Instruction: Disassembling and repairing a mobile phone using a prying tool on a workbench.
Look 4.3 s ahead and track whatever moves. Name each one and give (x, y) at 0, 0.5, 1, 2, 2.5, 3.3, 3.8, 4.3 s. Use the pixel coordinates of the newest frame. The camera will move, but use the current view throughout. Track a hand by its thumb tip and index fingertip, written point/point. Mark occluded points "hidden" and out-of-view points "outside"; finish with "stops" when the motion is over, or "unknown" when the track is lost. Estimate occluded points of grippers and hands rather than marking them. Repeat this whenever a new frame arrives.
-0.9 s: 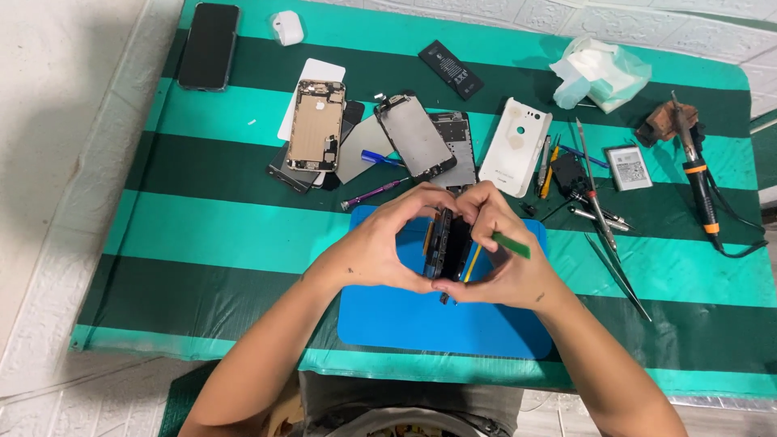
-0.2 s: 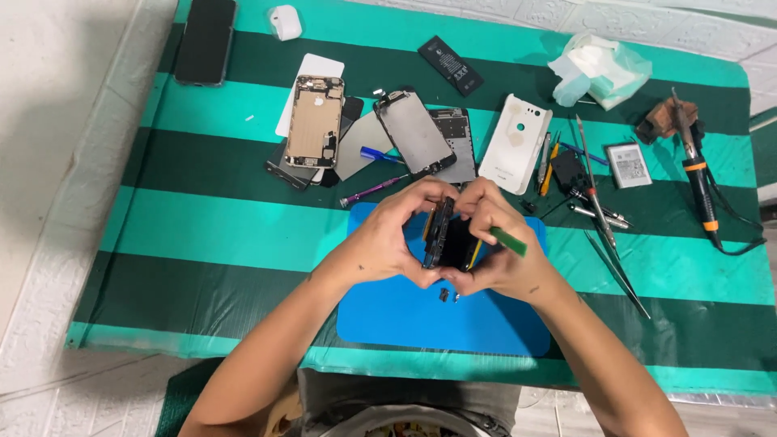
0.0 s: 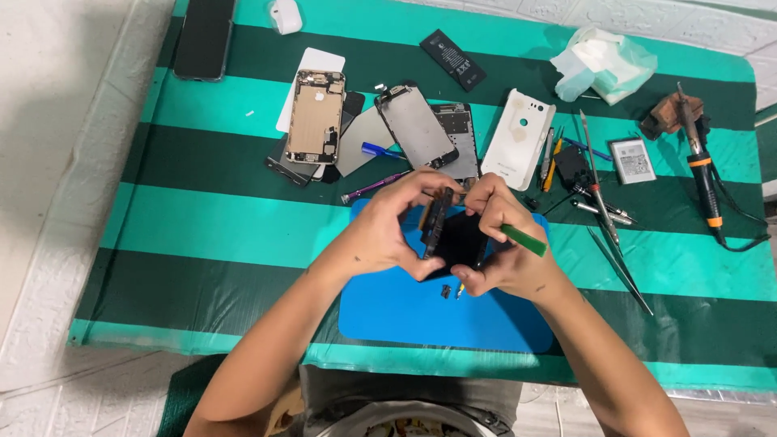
black smartphone: (452, 233) (442, 234) (441, 227) (462, 246) (455, 221) (438, 213) (437, 212) (437, 196)
green plastic prying tool: (520, 238) (524, 221) (510, 187) (553, 276) (611, 305) (581, 354) (548, 350) (489, 198)
left hand: (452, 278)/(453, 196) (436, 274)/(455, 179) (442, 266)/(452, 171) (443, 291)/(464, 188) (450, 264)/(420, 184) (452, 271)/(391, 210) (443, 269)/(385, 208) (453, 261)/(454, 285)
right hand: (440, 267)/(488, 244) (441, 269)/(501, 239) (429, 234)/(486, 217) (461, 279)/(525, 274) (500, 256)/(551, 289) (481, 270)/(537, 308) (455, 282)/(514, 305) (447, 263)/(478, 225)

